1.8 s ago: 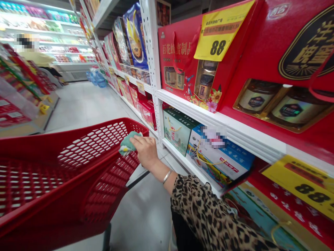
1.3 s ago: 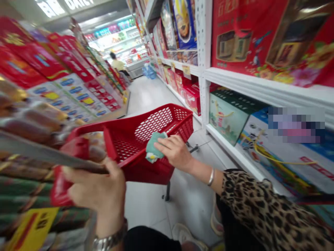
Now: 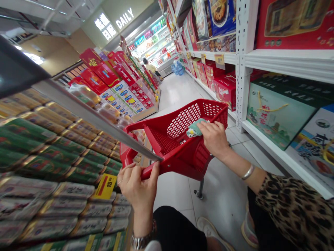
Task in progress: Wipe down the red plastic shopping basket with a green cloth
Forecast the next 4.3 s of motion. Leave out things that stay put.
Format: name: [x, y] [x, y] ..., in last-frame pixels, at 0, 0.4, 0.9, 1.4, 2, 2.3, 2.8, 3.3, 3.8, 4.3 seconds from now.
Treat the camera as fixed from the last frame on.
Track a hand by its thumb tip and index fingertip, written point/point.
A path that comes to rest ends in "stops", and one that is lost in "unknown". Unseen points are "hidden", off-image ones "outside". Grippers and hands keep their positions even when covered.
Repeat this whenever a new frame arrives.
red plastic shopping cart: [177, 139] [178, 134] [177, 139] [176, 141] [183, 143] [184, 142] [181, 144] [178, 136] [177, 141] [173, 144]
green cloth: [196, 128] [169, 147] [191, 134] [212, 121] [165, 154] [154, 165] [196, 137] [195, 130] [179, 145] [207, 126]
left hand: [155, 162]/[147, 173] [153, 161]/[146, 172] [142, 164]/[140, 172] [122, 166]/[125, 173] [112, 176]/[120, 178] [116, 185]/[124, 186] [117, 179]/[124, 178] [130, 164]/[135, 170] [126, 172]/[130, 178] [128, 171]/[132, 178]
right hand: [204, 131]/[195, 125] [178, 150]/[168, 145] [199, 136]/[190, 132] [220, 121]/[212, 118] [175, 155]/[165, 151] [166, 166]/[152, 163] [206, 139]/[192, 136] [203, 132]/[192, 129] [187, 146]/[177, 142] [215, 130]/[204, 125]

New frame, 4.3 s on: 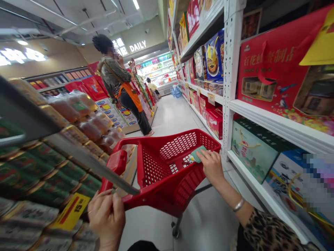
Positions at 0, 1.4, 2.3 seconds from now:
red plastic shopping cart: [166, 169] [154, 205] [160, 202]
green cloth: [198, 154] [169, 185] [214, 175]
left hand: [117, 194]/[120, 203] [83, 234]/[91, 232] [84, 220]/[93, 214]
right hand: [204, 158]/[196, 152] [179, 190]/[165, 181] [226, 183]/[210, 170]

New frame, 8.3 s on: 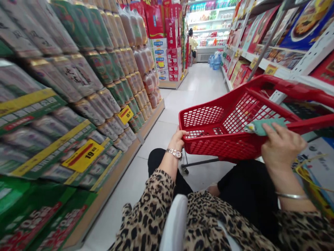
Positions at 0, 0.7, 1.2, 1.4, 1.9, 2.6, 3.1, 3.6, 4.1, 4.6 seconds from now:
red plastic shopping cart: hidden [240, 124] [234, 124] [231, 123] [232, 120] [229, 120] [232, 121] [221, 118] [213, 124] [212, 123]
green cloth: [265, 127] [219, 133] [283, 121] [268, 125] [223, 136] [268, 128] [267, 128] [214, 132] [276, 119] [226, 129]
right hand: [268, 131]/[258, 127] [219, 138]/[211, 133] [274, 121]/[266, 120] [259, 128]/[252, 125] [220, 143]/[214, 136] [262, 132]/[257, 129] [258, 134]/[257, 128] [216, 139]/[208, 132] [275, 130]/[264, 118] [224, 137]/[217, 129]

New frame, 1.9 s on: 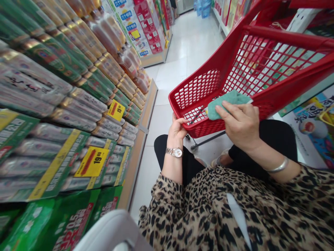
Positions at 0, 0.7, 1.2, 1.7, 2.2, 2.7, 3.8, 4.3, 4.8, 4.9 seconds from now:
red plastic shopping cart: [235, 80] [232, 81] [235, 82] [220, 82] [212, 92] [210, 91] [216, 91] stops
green cloth: [225, 105] [285, 76] [284, 77] [214, 102] [298, 59] [229, 94] [273, 75] [333, 36] [247, 85] [239, 89]
left hand: [188, 122]/[182, 106] [190, 122]/[182, 106] [190, 122]/[183, 106] [188, 118]/[178, 101] [182, 118]/[173, 101] [181, 117]/[175, 104] [183, 117]/[179, 116] [182, 117]/[178, 116] [186, 112]/[169, 105] [186, 111]/[169, 105]
right hand: [223, 113]/[215, 107] [277, 84]/[269, 82] [271, 89]/[269, 81] [218, 110]/[207, 104] [296, 76]/[280, 63] [227, 104]/[217, 97] [269, 88]/[258, 78] [323, 54]/[310, 42] [248, 98]/[238, 85] [241, 99]/[230, 88]

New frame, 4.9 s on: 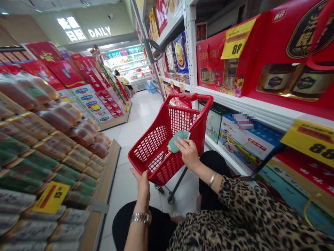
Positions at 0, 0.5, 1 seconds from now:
red plastic shopping cart: [167, 143] [165, 138] [163, 136]
green cloth: [178, 141] [181, 128] [174, 151]
left hand: [147, 169]/[130, 167] [163, 167]/[158, 159] [166, 161]/[160, 151]
right hand: [183, 147]/[173, 141] [184, 134]/[176, 131] [180, 157]/[171, 152]

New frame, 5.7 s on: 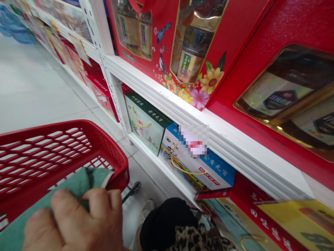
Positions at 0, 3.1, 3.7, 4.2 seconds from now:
green cloth: hidden outside hidden [84, 234]

